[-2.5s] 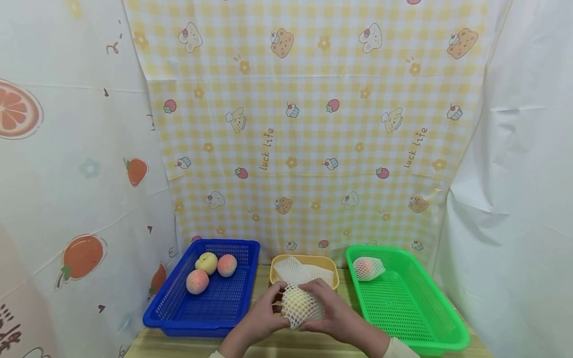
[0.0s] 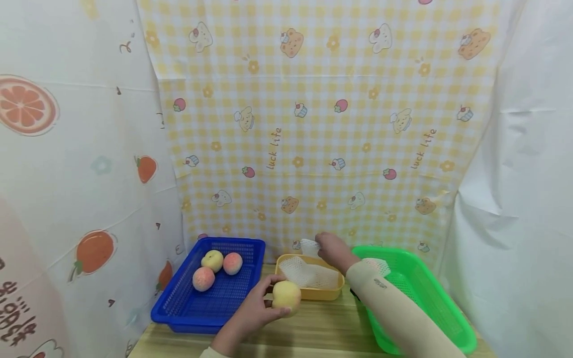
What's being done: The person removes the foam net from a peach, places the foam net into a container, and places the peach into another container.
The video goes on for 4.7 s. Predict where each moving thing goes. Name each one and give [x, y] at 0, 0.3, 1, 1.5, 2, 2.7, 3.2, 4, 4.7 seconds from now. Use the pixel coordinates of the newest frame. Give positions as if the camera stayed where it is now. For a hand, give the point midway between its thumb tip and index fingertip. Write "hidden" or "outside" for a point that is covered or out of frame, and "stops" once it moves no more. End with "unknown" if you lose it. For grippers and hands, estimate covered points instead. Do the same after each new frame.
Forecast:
yellow peach: [286, 296] [284, 296] [283, 296] [283, 293] [285, 292] [285, 290] [285, 292] [236, 263] [226, 268]
white foam net: [310, 249] [307, 254] [307, 270] [305, 270] [318, 268] stops
left hand: [285, 295] [283, 296] [282, 295] [281, 294] [282, 292] [283, 291] [283, 291] [236, 265] [226, 269]
right hand: [316, 252] [314, 256] [307, 277] [306, 279] [313, 264] [309, 282] [309, 289] [312, 295] [313, 298]

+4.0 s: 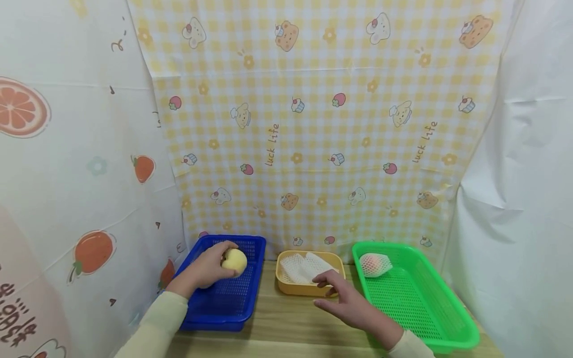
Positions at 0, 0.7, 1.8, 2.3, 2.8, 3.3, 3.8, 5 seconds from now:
yellow peach: [235, 262] [226, 266] hidden [227, 277] stops
right hand: [311, 293] [313, 296] [311, 302] [313, 303] [324, 298] [350, 287] [367, 282] [376, 277]

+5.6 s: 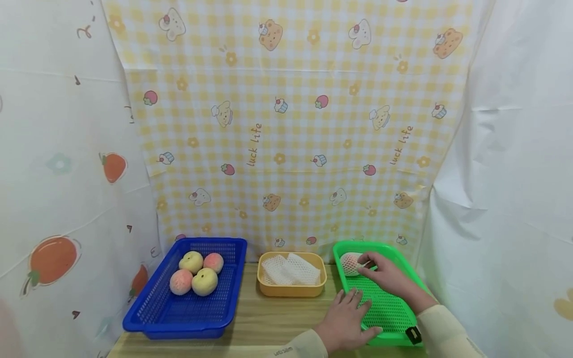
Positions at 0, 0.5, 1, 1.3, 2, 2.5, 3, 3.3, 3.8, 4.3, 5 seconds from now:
pink peach: [351, 264] [351, 264] [351, 261] [351, 263] [352, 262] [354, 255] [350, 258] [345, 265] [305, 286] [299, 291] [292, 319]
white foam net: [353, 264] [353, 264] [351, 261] [350, 263] [351, 262] [354, 255] [350, 258] [345, 265] [305, 285] [299, 291] [293, 320]
left hand: [376, 317] [375, 318] [375, 319] [375, 320] [375, 321] [375, 322] [368, 314] [326, 301] [280, 282] [272, 282] [273, 287]
right hand: [355, 267] [351, 260] [345, 263] [345, 262] [350, 264] [352, 257] [345, 260] [337, 269] [299, 289] [292, 295] [286, 325]

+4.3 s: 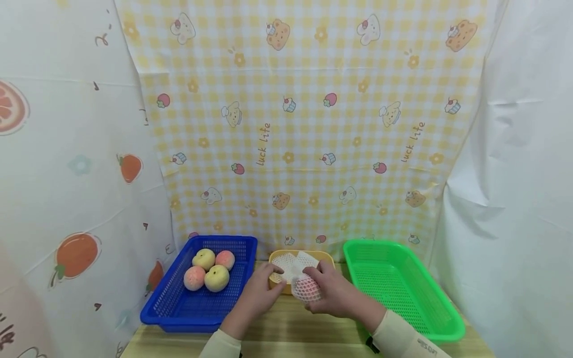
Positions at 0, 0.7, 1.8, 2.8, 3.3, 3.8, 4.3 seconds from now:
pink peach: [306, 288] [301, 316] [302, 320] [303, 319] [298, 321] [298, 320] [306, 294]
white foam net: [306, 288] [301, 316] [306, 322] [305, 320] [300, 322] [299, 321] [308, 294]
left hand: [282, 280] [282, 284] [282, 291] [285, 301] [286, 301] [284, 299] [277, 293]
right hand: [301, 293] [295, 322] [301, 309] [308, 317] [297, 323] [296, 322] [303, 296]

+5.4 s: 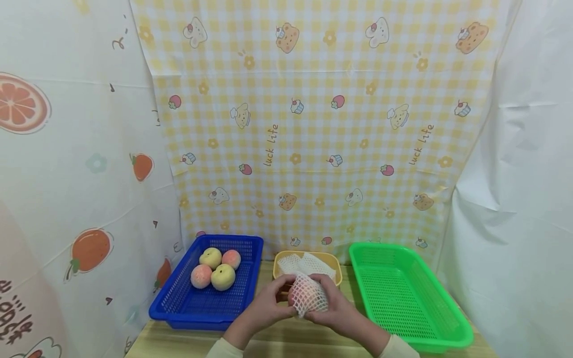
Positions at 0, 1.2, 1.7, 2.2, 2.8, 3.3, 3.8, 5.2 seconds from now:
pink peach: [304, 296] [294, 295] [289, 294] [288, 293] [284, 291] [280, 290] [277, 289] [276, 287]
white foam net: [308, 295] [306, 294] [307, 294] [310, 293] [312, 256] [299, 246] [291, 266] [295, 267]
left hand: [297, 295] [295, 297] [292, 293] [289, 291] [285, 290] [282, 288] [279, 288] [277, 285]
right hand: [302, 299] [305, 302] [309, 303] [313, 298] [319, 257] [304, 245] [293, 273] [297, 268]

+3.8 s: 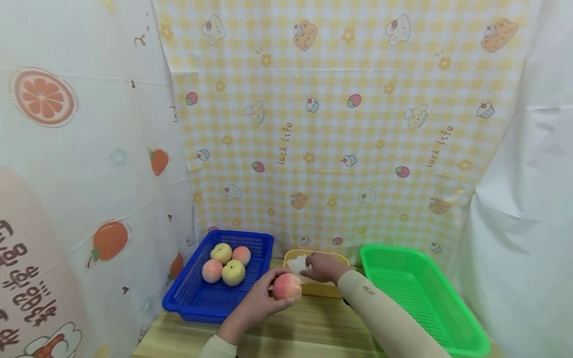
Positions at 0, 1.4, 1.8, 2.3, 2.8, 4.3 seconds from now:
right hand: [303, 272] [307, 267] [310, 266] [318, 280] [320, 288] unknown

